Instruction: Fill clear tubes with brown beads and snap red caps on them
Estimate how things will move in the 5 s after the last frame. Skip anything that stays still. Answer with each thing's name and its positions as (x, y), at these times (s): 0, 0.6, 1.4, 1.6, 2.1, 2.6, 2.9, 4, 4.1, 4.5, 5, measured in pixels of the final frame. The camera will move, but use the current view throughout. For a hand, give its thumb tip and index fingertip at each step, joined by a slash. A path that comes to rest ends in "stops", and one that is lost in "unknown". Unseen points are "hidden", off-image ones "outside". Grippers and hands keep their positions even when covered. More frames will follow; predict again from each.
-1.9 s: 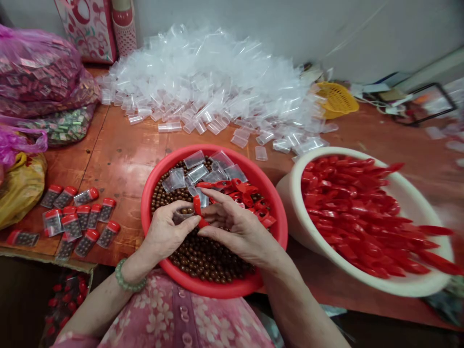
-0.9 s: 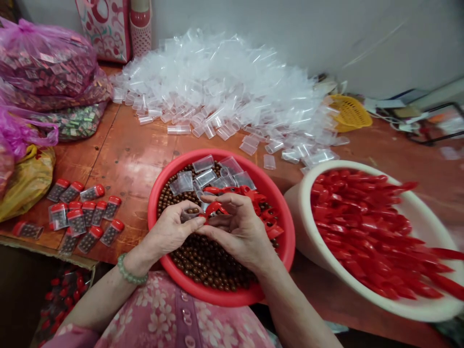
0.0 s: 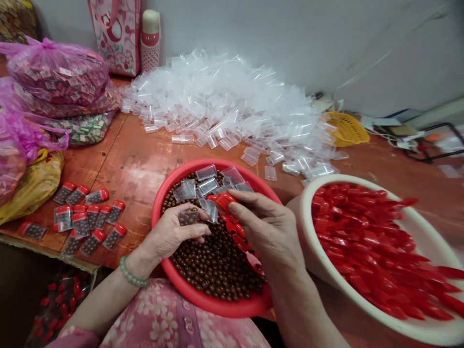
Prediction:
clear tube with brown beads: (188, 217) (191, 216) (191, 216) (191, 216) (193, 215) (195, 217) (193, 216) (195, 222) (196, 223) (197, 221) (199, 214)
red plastic cap: (225, 201) (213, 200) (212, 201) (213, 198) (206, 203) (203, 204) (202, 200) (211, 207) (212, 209) (218, 210) (202, 200)
left hand: (213, 230)/(208, 221) (209, 239)/(213, 217) (189, 232)/(214, 216) (189, 233)/(214, 215) (196, 231)/(216, 218) (200, 231)/(218, 221) (190, 197)/(216, 219) (204, 216)/(209, 225) (204, 216)/(209, 226) (205, 214)/(213, 217) (209, 224)/(213, 218)
right hand: (224, 206)/(225, 193) (217, 202)/(216, 193) (216, 201)/(216, 192) (216, 198)/(217, 189) (214, 204)/(205, 197) (208, 206)/(198, 202) (208, 202)/(198, 198) (218, 207)/(205, 210) (217, 208)/(205, 211) (224, 206)/(212, 210) (207, 204)/(200, 198)

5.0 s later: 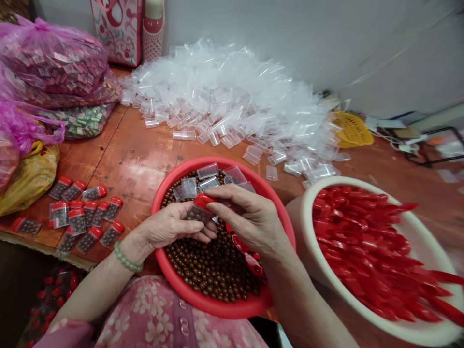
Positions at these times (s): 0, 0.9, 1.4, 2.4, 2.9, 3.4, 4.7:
clear tube with brown beads: (199, 215) (200, 218) (197, 218) (192, 216) (194, 228) (190, 244) hidden
red plastic cap: (203, 201) (204, 209) (201, 209) (196, 208) (196, 212) (188, 229) hidden
left hand: (210, 226)/(214, 220) (208, 229)/(210, 225) (206, 228)/(207, 226) (206, 222)/(204, 223) (198, 199)/(206, 212) (187, 210)/(192, 229) (166, 213)/(173, 204)
right hand: (208, 205)/(201, 199) (208, 213)/(204, 209) (205, 215)/(203, 211) (185, 225)/(190, 200) (185, 230)/(193, 201) (177, 240)/(175, 217) (185, 212)/(172, 207)

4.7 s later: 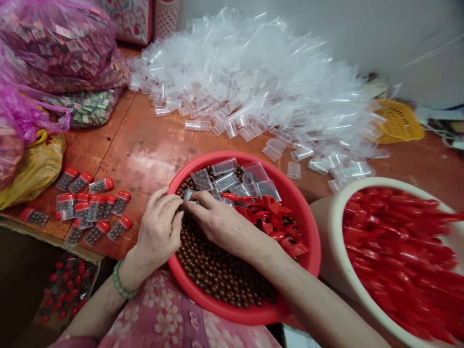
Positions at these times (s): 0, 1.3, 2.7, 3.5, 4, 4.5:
clear tube with brown beads: (188, 197) hidden (215, 249) (208, 227) (210, 229) (207, 231)
left hand: (176, 211)/(185, 203) (172, 210)/(185, 203) (212, 261)/(204, 248) (210, 232)/(215, 222) (215, 242)/(220, 226) (217, 244)/(222, 230)
right hand: (197, 210)/(182, 204) (210, 230)/(190, 211) (195, 236)/(198, 239) (208, 234)/(203, 237) (240, 232)/(227, 229) (220, 241)/(226, 240)

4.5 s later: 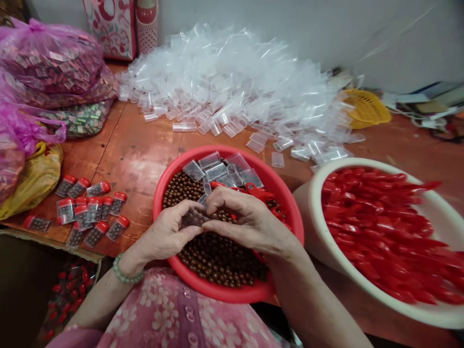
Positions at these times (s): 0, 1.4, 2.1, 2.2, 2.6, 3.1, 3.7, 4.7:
clear tube with brown beads: (194, 217) (194, 210) (190, 207) (187, 204) (184, 198) (195, 208) (193, 210) (190, 219)
red plastic cap: hidden (251, 192) (202, 216) (202, 209) (199, 201) (200, 195) (199, 199) (193, 202)
left hand: (204, 227)/(207, 216) (209, 222)/(200, 205) (208, 217)/(201, 205) (205, 211)/(197, 202) (197, 206)/(194, 194) (210, 216)/(207, 211) (210, 217)/(205, 214) (192, 201)/(201, 219)
right hand: (204, 223)/(209, 222) (238, 196)/(246, 192) (206, 205)/(211, 205) (200, 213)/(200, 210) (199, 210)/(194, 202) (204, 197)/(205, 190) (200, 203)/(199, 197) (182, 222)/(185, 194)

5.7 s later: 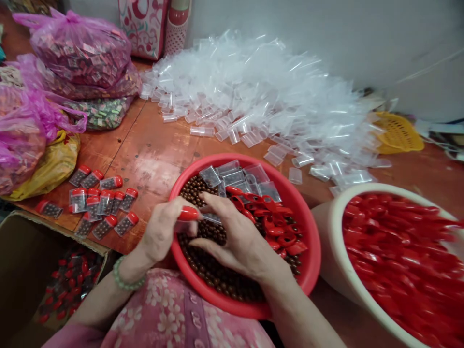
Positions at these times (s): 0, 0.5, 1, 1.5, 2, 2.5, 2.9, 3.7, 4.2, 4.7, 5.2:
clear tube with brown beads: (186, 225) (95, 177) stops
red plastic cap: (188, 213) (107, 177) (107, 169) stops
clear tube with brown beads: (211, 217) (209, 215) (216, 213) (222, 218) (221, 235) (227, 238) (231, 237) (239, 235) (244, 234) (246, 235) (257, 229)
clear tube with brown beads: (224, 190) (224, 190) (224, 190) hidden hidden hidden hidden (230, 215) (222, 224) (226, 228) (230, 232)
left hand: (181, 200)/(196, 216) (126, 195)/(118, 180) (142, 216)/(145, 203) (228, 198)/(229, 201) (218, 206)/(219, 206) (201, 215)/(203, 216) (208, 222)/(206, 225) (225, 227)/(241, 211) (210, 220)/(209, 220) (208, 220)/(203, 222) (217, 237)/(220, 232)
right hand: (196, 235)/(200, 196) (209, 220)/(206, 212) (233, 228)/(210, 212) (234, 226)/(209, 221) (225, 241)/(225, 239) (235, 243)/(230, 243) (233, 240)/(222, 242) (235, 244)/(229, 226) (243, 243)/(232, 228) (246, 243)/(234, 226) (251, 237)/(246, 219)

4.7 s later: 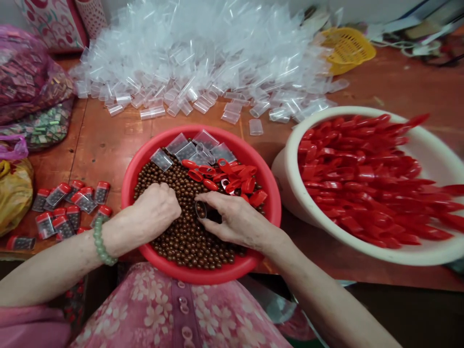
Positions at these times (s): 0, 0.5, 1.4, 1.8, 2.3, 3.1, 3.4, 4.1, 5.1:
clear tube with brown beads: (203, 210) (210, 201) (196, 210) (193, 211) (174, 211) (178, 218) stops
clear tube with brown beads: (182, 209) (186, 212) (169, 200) (164, 205) (161, 210) (163, 202) (163, 204) (159, 201) (154, 188)
left hand: (166, 207)/(164, 211) (179, 221)/(183, 214) (173, 205)/(181, 194) (171, 214)/(177, 200) (169, 216)/(173, 212) (170, 211)/(172, 208) (172, 215)/(175, 206) (168, 216)/(171, 204) (159, 191)/(166, 184)
right hand: (204, 217)/(191, 205) (208, 210)/(199, 195) (195, 218)/(190, 211) (204, 218)/(188, 203) (174, 211)/(159, 206) (169, 207)/(184, 204) (168, 210)/(172, 204) (165, 200)/(158, 195) (200, 173)/(201, 173)

